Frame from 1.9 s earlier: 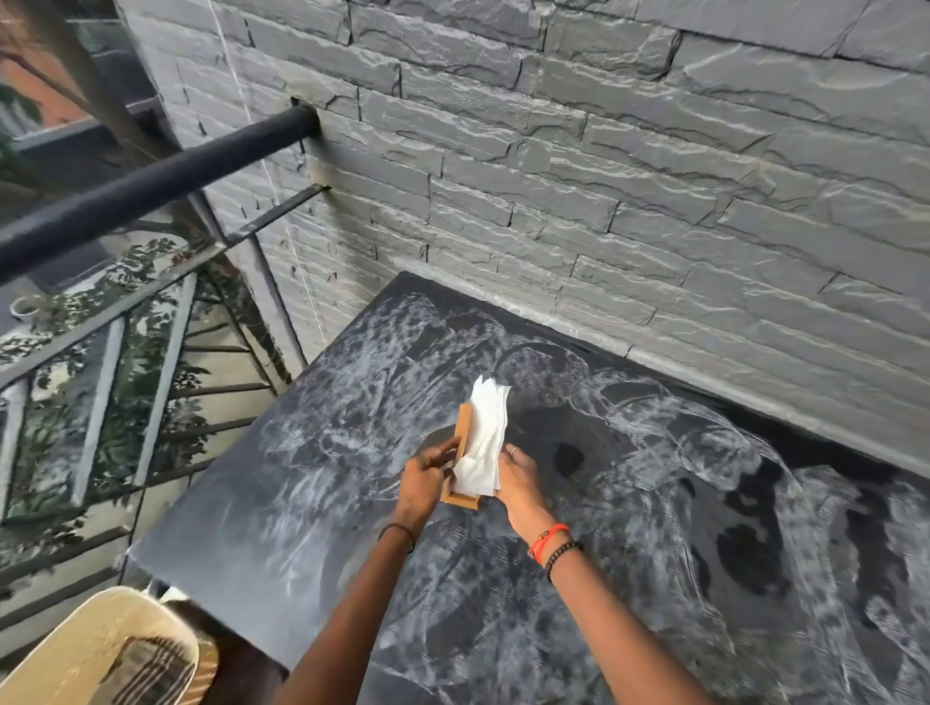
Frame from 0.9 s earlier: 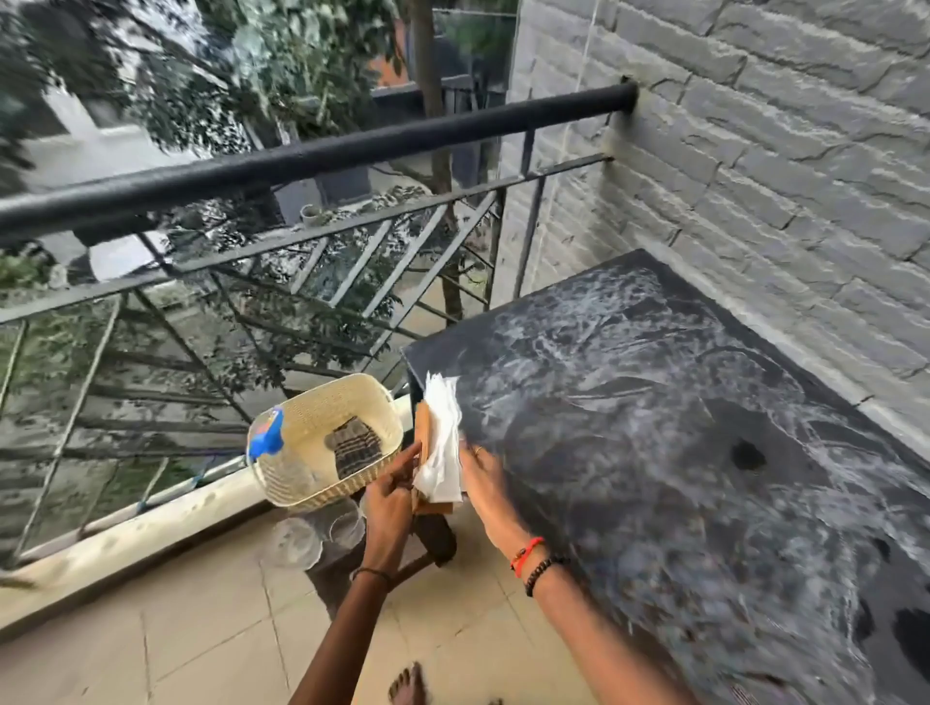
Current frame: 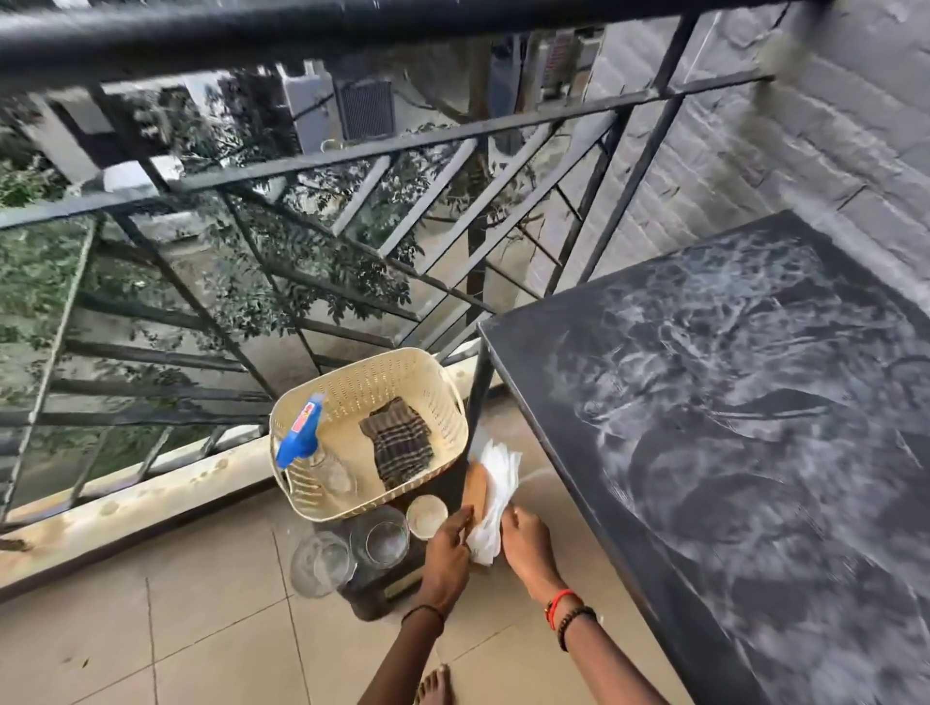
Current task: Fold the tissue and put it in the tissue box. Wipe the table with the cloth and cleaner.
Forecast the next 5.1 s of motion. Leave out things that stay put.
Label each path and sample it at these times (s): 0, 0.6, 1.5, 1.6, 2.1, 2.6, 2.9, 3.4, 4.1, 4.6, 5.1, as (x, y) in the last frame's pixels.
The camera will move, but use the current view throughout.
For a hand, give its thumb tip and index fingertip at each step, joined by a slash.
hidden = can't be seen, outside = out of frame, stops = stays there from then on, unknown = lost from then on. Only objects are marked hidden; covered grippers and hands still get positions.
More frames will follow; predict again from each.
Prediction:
wooden holder with white tissues: (488, 501) (472, 490) (469, 490) (471, 494) (467, 508) (467, 508) (467, 508) (467, 508) (467, 508) hidden hidden
clear spray bottle with blue nozzle: (321, 462) (321, 462) (321, 462) (321, 462) (321, 462) (321, 462) (320, 462) (315, 438) (367, 352) (554, 354) (709, 338)
brown checked cloth: (397, 440) (397, 440) (397, 440) (397, 440) (397, 440) (397, 440) (391, 441) (386, 441) (482, 361) (771, 423) (921, 425)
left hand: (465, 555)/(469, 516) (459, 525)/(469, 498) (437, 511)/(447, 508) (428, 526)/(439, 525) (337, 492)/(274, 472) (336, 438)/(305, 389) (337, 427)/(336, 404) (327, 401)/(330, 384) (394, 262)/(385, 273) (670, 239)/(665, 250) (885, 229)/(820, 252)
right hand: (506, 515)/(498, 532) (485, 495)/(479, 507) (483, 482)/(480, 487) (482, 478)/(478, 488) (440, 417)/(434, 411) (402, 424)/(413, 417) (383, 434)/(410, 422) (368, 446)/(383, 435) (479, 358)/(489, 340) (764, 410)/(773, 399) outside/(922, 404)

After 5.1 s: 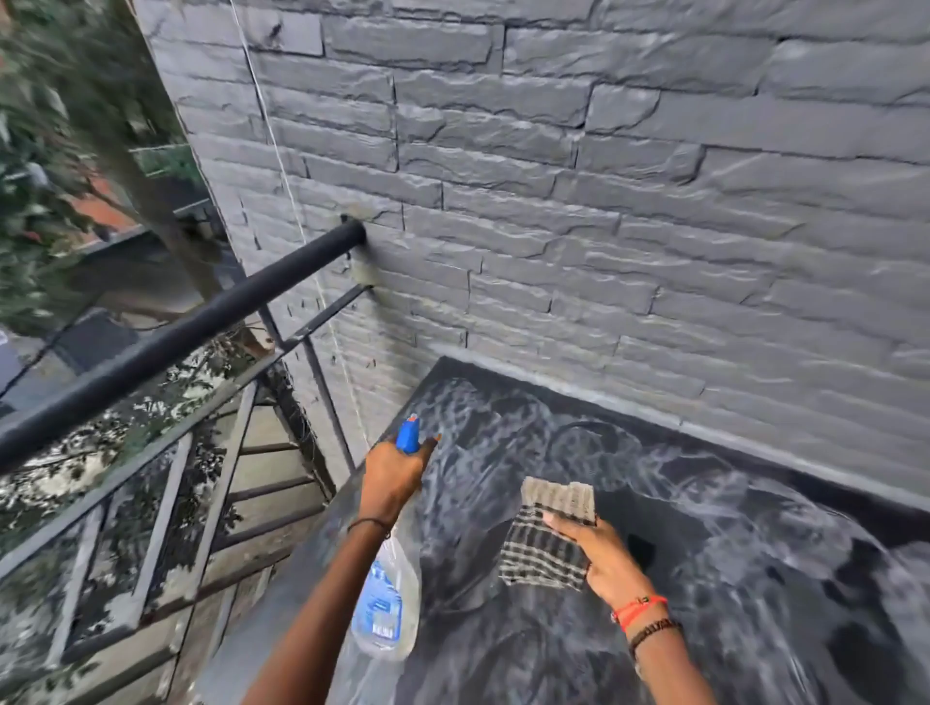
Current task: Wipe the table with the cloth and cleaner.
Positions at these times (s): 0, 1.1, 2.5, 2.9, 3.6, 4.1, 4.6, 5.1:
clear spray bottle with blue nozzle: (389, 567) (449, 492) (429, 666) (381, 659) (331, 571) (340, 532) (331, 514) (352, 491)
brown checked cloth: (549, 535) (551, 457) (551, 505) (524, 508) (466, 449) (475, 457) (408, 464) (420, 423)
left hand: (438, 434)/(416, 462) (509, 386)/(489, 412) (483, 511)/(467, 544) (416, 501)/(414, 533) (358, 437)/(359, 457) (362, 409)/(366, 424) (355, 393)/(353, 413) (378, 375)/(377, 391)
right hand: (542, 526)/(544, 515) (552, 444)/(551, 448) (548, 496)/(550, 494) (521, 500)/(520, 493) (450, 456)/(465, 430) (471, 465)/(471, 437) (402, 485)/(399, 459) (417, 440)/(410, 409)

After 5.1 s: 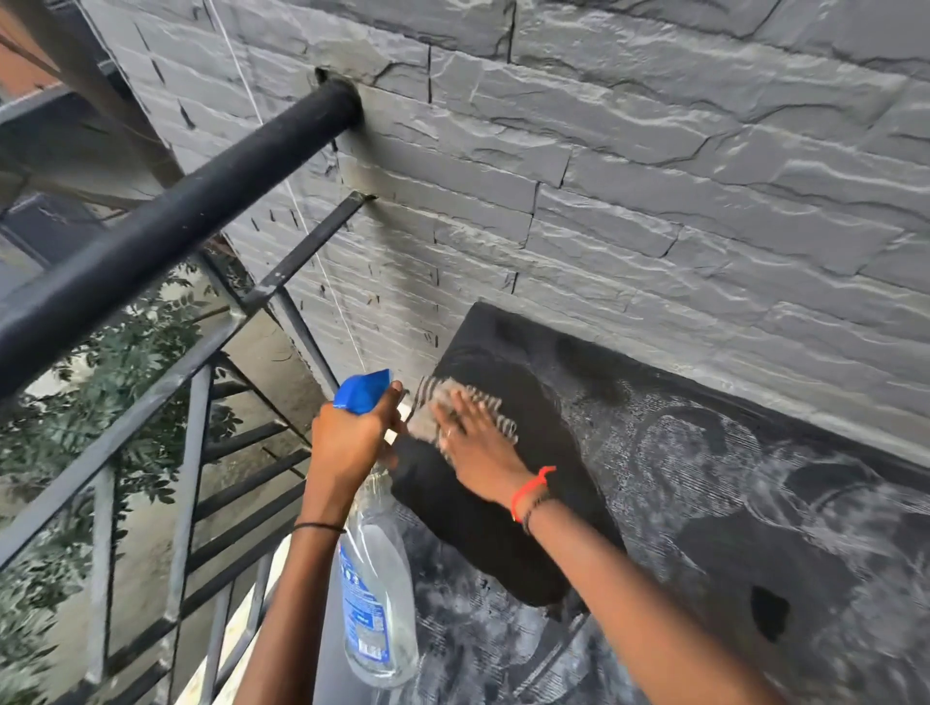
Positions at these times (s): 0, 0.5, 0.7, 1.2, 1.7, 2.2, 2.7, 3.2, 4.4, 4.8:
clear spray bottle with blue nozzle: (375, 557) (410, 542) (426, 535) (432, 501) (437, 482) (419, 492) (392, 519) (366, 537) outside outside
brown checked cloth: (458, 414) (566, 383) (518, 424) (541, 363) (607, 378) (540, 375) (482, 333) (527, 377) (537, 562) (570, 536)
left hand: (405, 378)/(405, 408) (438, 369)/(435, 403) (458, 366)/(463, 403) (466, 345)/(470, 383) (467, 330)/(469, 370) (438, 337)/(437, 374) (410, 351)/(409, 389) (377, 362)/(381, 398) (398, 529)/(396, 575) (363, 685)/outside
right hand: (453, 437)/(442, 393) (553, 398)/(558, 358) (519, 445)/(507, 401) (536, 379)/(528, 340) (600, 390)/(599, 354) (535, 388)/(529, 352) (469, 342)/(465, 314) (521, 390)/(514, 355) (538, 586)/(517, 532) (566, 558)/(554, 506)

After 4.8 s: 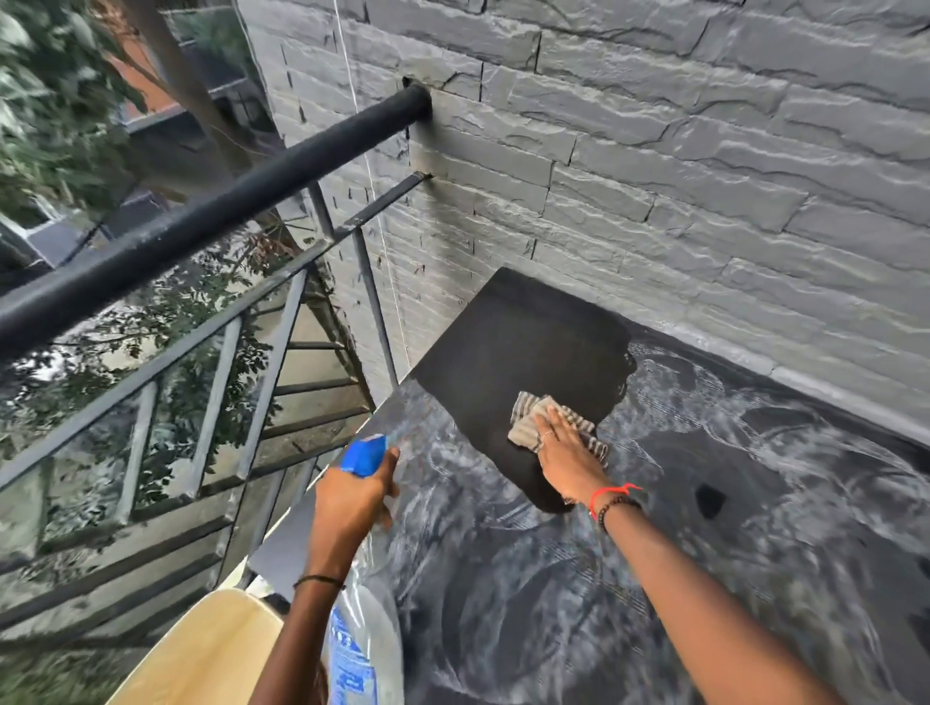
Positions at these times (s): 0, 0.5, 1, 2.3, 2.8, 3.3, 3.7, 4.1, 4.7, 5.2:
clear spray bottle with blue nozzle: (365, 613) outside outside outside outside outside outside (198, 684) (261, 603) (261, 592)
brown checked cloth: (554, 427) (551, 429) (553, 431) (427, 526) (419, 548) (368, 566) (300, 560) (450, 446) (467, 422) (442, 450)
left hand: (394, 448)/(391, 480) (452, 536)/(442, 563) (342, 636)/(340, 682) (293, 590)/(297, 646) (263, 582)/(266, 630) (233, 547)/(237, 581) (212, 528)/(212, 570) (227, 497)/(231, 531) (279, 441)/(285, 470) (270, 438)/(279, 467)
right hand: (548, 442)/(544, 406) (545, 443)/(542, 407) (544, 441)/(540, 408) (446, 547)/(406, 497) (421, 565)/(399, 517) (382, 582)/(347, 538) (302, 582)/(269, 539) (449, 461)/(435, 424) (470, 434)/(450, 399) (456, 471)/(427, 434)

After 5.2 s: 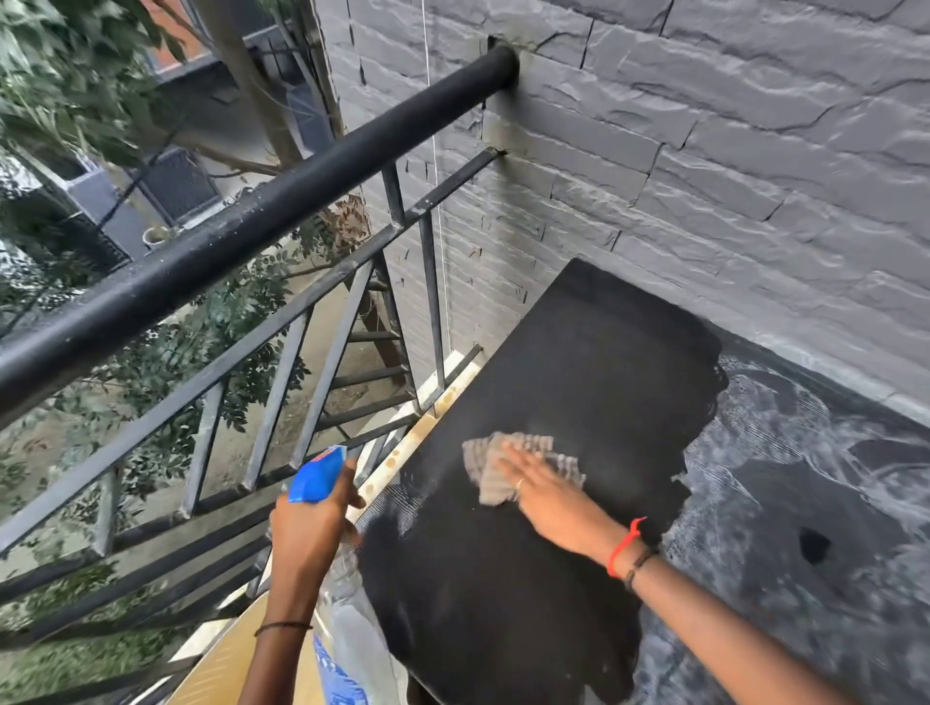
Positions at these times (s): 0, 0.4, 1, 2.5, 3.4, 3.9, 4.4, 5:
clear spray bottle with blue nozzle: (349, 632) (336, 657) outside outside outside outside outside outside
brown checked cloth: (517, 467) (446, 447) (397, 518) outside outside outside outside outside
left hand: (350, 457)/(362, 492) (329, 472)/(341, 506) (274, 525)/(286, 571) outside outside/(863, 657) outside outside outside
right hand: (532, 490)/(502, 449) (435, 471)/(415, 431) (394, 535)/(359, 489) outside outside outside outside outside

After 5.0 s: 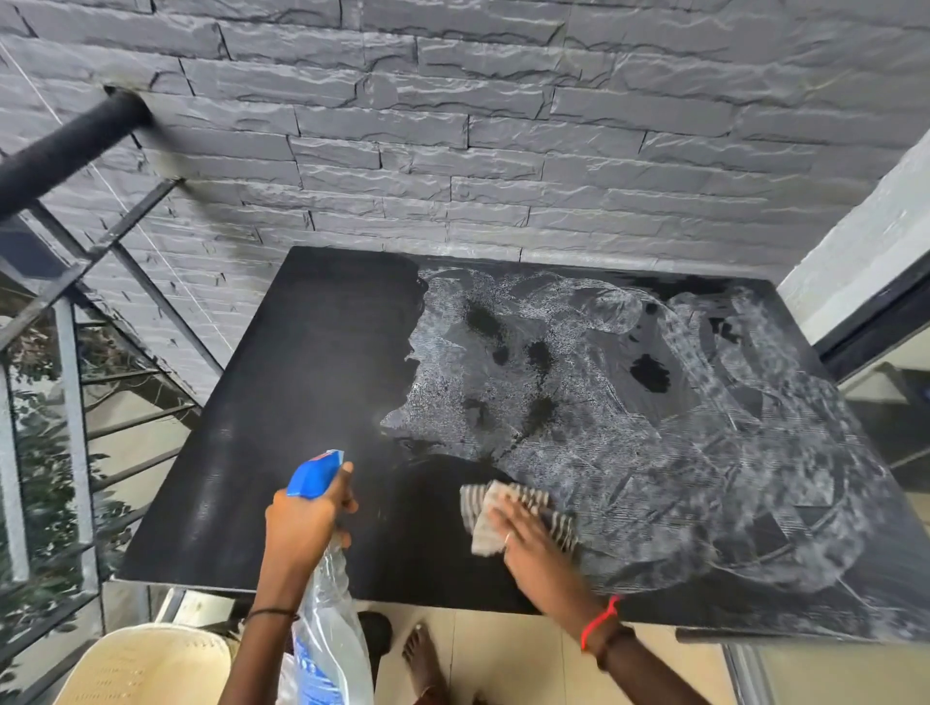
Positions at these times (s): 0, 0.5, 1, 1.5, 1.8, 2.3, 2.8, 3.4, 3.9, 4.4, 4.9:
clear spray bottle with blue nozzle: (330, 625) (321, 546) (318, 497) (324, 449) (322, 448) (327, 427) (338, 408) (359, 381) (351, 369) (356, 359) (388, 338)
brown checked cloth: (514, 517) (403, 508) (467, 403) (489, 448) (490, 373) (521, 404) (435, 392) (482, 326) (504, 345) (432, 347) (505, 340)
left hand: (349, 463)/(350, 493) (343, 405)/(340, 431) (343, 367)/(341, 398) (349, 331)/(346, 359) (348, 331)/(344, 361) (355, 313)/(351, 345) (360, 301)/(357, 328) (371, 281)/(372, 306) (359, 276)/(361, 299) (367, 266)/(368, 290) (419, 245)/(413, 268)
right hand: (516, 566)/(491, 519) (399, 548)/(380, 522) (466, 424)/(449, 394) (487, 481)/(468, 453) (481, 383)/(474, 363) (521, 421)/(504, 400) (435, 414)/(414, 380) (481, 337)/(463, 312) (505, 357)/(487, 339) (435, 365)/(413, 338) (496, 352)/(488, 327)

